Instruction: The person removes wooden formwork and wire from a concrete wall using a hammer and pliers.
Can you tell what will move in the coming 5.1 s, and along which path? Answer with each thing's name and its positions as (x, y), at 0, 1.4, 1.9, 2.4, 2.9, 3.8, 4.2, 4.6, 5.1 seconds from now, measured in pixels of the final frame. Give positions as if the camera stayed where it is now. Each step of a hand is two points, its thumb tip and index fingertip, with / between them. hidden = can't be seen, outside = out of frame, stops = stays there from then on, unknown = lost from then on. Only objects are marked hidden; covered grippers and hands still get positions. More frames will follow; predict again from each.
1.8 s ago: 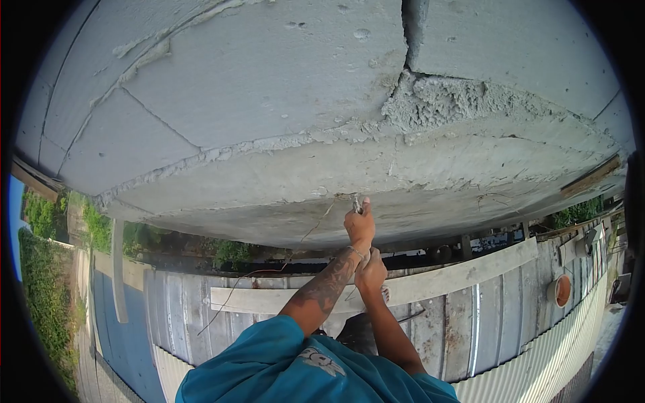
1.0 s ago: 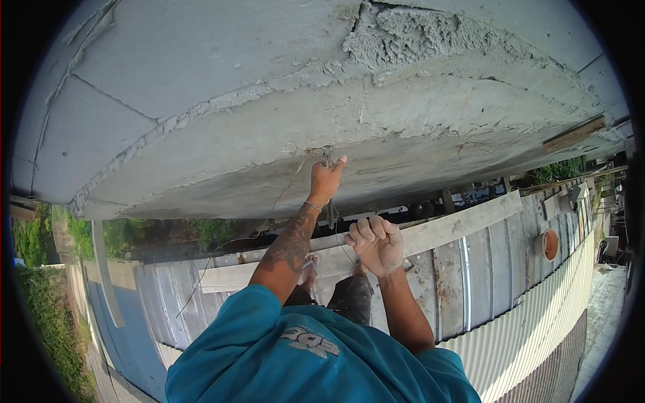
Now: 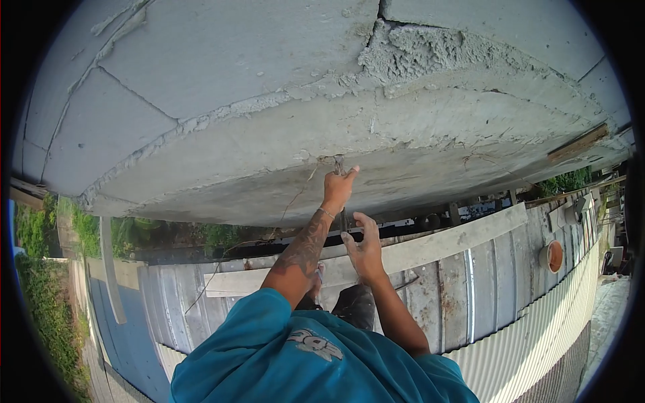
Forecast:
long-handled metal pliers: (342, 193) (351, 190) (349, 197) (348, 199) (347, 189) (347, 175) (348, 189) (348, 186) (338, 191)
short thin tie wire: hidden hidden (346, 265) (368, 258) (388, 251) hidden hidden (401, 255) hidden
left hand: (356, 169)/(349, 185) (355, 165)/(357, 181) (355, 171)/(358, 183) (357, 174)/(357, 185) (353, 168)/(356, 186) (358, 167)/(354, 172) (341, 185)/(349, 196) (336, 186)/(336, 200) (330, 203)/(328, 218)
right hand: (344, 234)/(351, 221) (346, 211)/(353, 218) (338, 224)/(344, 225) (343, 221)/(347, 226) (342, 208)/(352, 209) (348, 180)/(351, 180) (351, 214)/(358, 212) (365, 215)/(371, 203) (364, 215)/(374, 202)

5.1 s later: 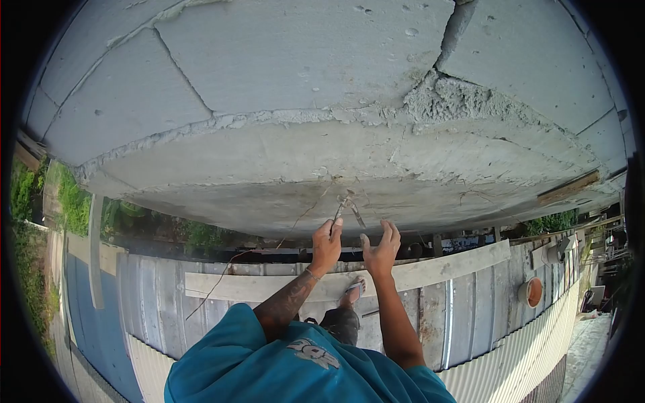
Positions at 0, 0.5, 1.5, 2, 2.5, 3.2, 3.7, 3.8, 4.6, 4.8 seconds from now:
long-handled metal pliers: (350, 211) (358, 207) (361, 216) (355, 210) (360, 205) (354, 214) (360, 199) (360, 198) (357, 198) (357, 213)
short thin tie wire: hidden hidden hidden hidden (333, 228) (361, 244) (381, 290) (390, 284) hidden hidden
left hand: (341, 221)/(336, 234) (352, 202)/(348, 216) (364, 191)/(363, 208) (370, 192)/(358, 208) (369, 190)/(365, 207) (364, 197)/(360, 212) (366, 190)/(361, 204) (365, 188)/(361, 204) (367, 191)/(365, 203) (364, 194)/(361, 209)
right hand: (370, 236)/(381, 225) (369, 234)/(373, 236) (362, 225)/(358, 244) (345, 223)/(348, 245) (364, 240)/(375, 233) (363, 260)/(360, 259) (358, 260)/(378, 245) (360, 247)/(378, 235) (351, 237)/(358, 240) (351, 240)/(357, 244)

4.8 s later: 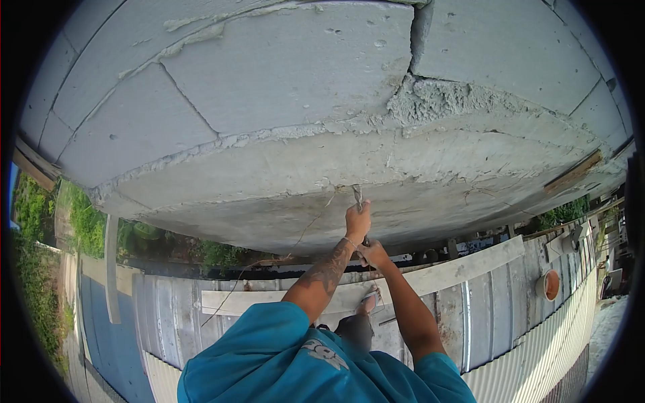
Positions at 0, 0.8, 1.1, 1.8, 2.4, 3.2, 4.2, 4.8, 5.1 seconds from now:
long-handled metal pliers: (362, 220) (364, 225) (364, 227) (360, 205) (362, 219) (359, 204) (363, 229) (381, 240) (376, 257)
short thin tie wire: hidden hidden (371, 284) (409, 282) hidden hidden (367, 293) (381, 249) (369, 269)
left hand: (367, 201)/(365, 216) (370, 200)/(371, 213) (374, 197)/(375, 211) (369, 198)/(366, 211) (370, 199)/(372, 209) (370, 198)/(366, 210) (369, 202)/(367, 209) (376, 237)/(383, 232) (373, 264)/(373, 261)
right hand: (358, 246)/(365, 250) (358, 249)/(364, 256) (360, 244)/(365, 248) (356, 240)/(366, 242) (354, 245)/(360, 247) (360, 237)/(370, 238) (354, 249)/(361, 254) (381, 260)/(379, 255) (365, 279)/(373, 281)

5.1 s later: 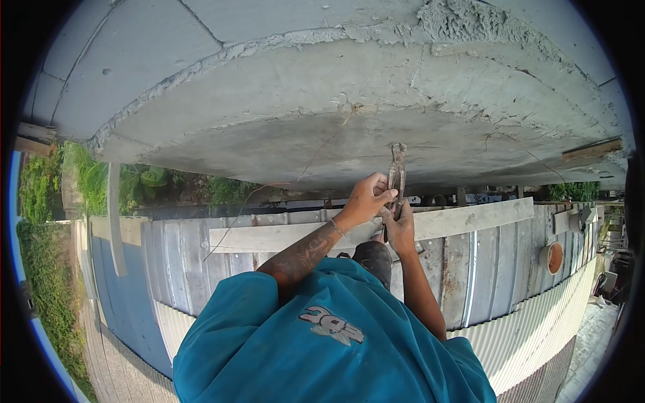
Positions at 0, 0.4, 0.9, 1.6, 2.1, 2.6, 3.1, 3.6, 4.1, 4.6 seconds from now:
long-handled metal pliers: (396, 183) (346, 192) (339, 212) (361, 207) (361, 175) (349, 151) (351, 145) (345, 142) (347, 141) (356, 152)
short thin tie wire: (388, 196) (325, 197) (290, 221) hidden hidden hidden hidden hidden hidden hidden
long bent rusty tie wire: (288, 185) (288, 185) (288, 185) (288, 185) (288, 185) (289, 178) (340, 131) stops
left hand: (393, 190)/(392, 187) (331, 199)/(325, 201) (285, 223)/(288, 226) (206, 308)/(216, 310) (259, 255)/(274, 249) (339, 134)/(336, 128) (337, 137)/(339, 136) (335, 134)/(338, 135) (338, 138)/(343, 144) (339, 138)/(343, 144)
right hand: (382, 207)/(391, 210) (344, 212)/(352, 216) (349, 225)/(357, 223) (358, 218)/(363, 223) (351, 193)/(354, 194) (343, 160)/(344, 163) (342, 152)/(350, 158) (342, 155)/(352, 156) (347, 162)/(352, 165) (351, 157)/(352, 162)

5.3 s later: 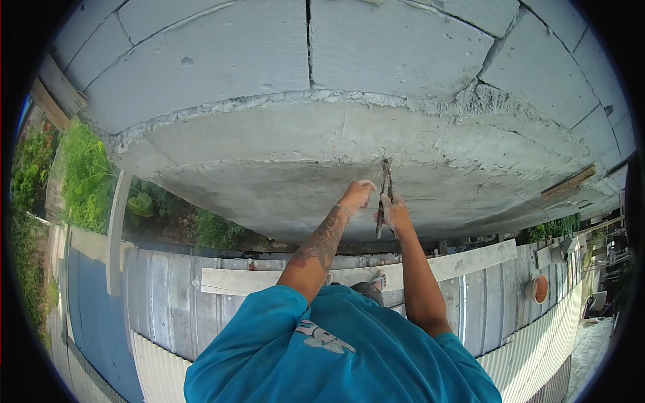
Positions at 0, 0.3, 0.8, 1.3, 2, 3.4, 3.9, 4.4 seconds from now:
long-handled metal pliers: (386, 192) (385, 193) (389, 194) (387, 191) (392, 204) stops
long bent rusty tie wire: (371, 182) (371, 184) (359, 219) (377, 173) (305, 213) hidden hidden hidden
left hand: (373, 184)/(374, 191) (374, 185)/(376, 191) (389, 171)/(393, 180) (382, 175)/(378, 176) (412, 174)/(403, 156) (397, 174)/(399, 185) (402, 176)/(402, 189) (397, 178)/(397, 189)
right hand: (383, 195)/(384, 200) (381, 195)/(383, 201) (388, 195)/(384, 203) (385, 200)/(389, 201) (388, 195)/(384, 206) (403, 211)/(395, 227) (404, 208)/(397, 224) (401, 212)/(392, 226)

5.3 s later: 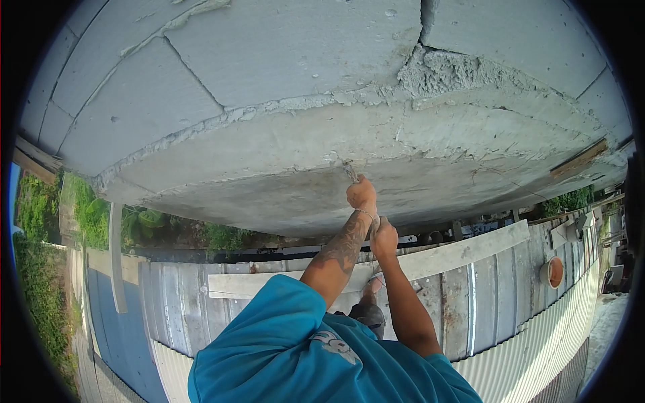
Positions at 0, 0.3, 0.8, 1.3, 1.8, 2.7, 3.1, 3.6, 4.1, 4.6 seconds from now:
long-handled metal pliers: (363, 196) (367, 205) (363, 207) (362, 201) (363, 209) (362, 196) (360, 208) (359, 201) (359, 198) (361, 215)
long bent rusty tie wire: hidden (396, 265) (363, 285) (372, 275) (382, 264) (387, 267) (390, 268) (381, 278) (374, 273) (367, 268)
left hand: (360, 176)/(362, 189) (364, 179)/(366, 189) (362, 176)/(364, 188) (363, 175)/(363, 187) (365, 178)/(368, 192) (363, 174)/(362, 182) (359, 177)/(363, 186) (357, 180)/(360, 186) (361, 171)/(366, 186) (362, 196)/(363, 202)
right hand: (374, 215)/(377, 223) (378, 209)/(371, 228) (372, 215)/(367, 230) (371, 216)/(369, 231) (374, 209)/(365, 230) (373, 213)/(368, 227) (370, 210)/(362, 231) (362, 217)/(361, 226) (367, 216)/(372, 219) (365, 226)/(362, 239)

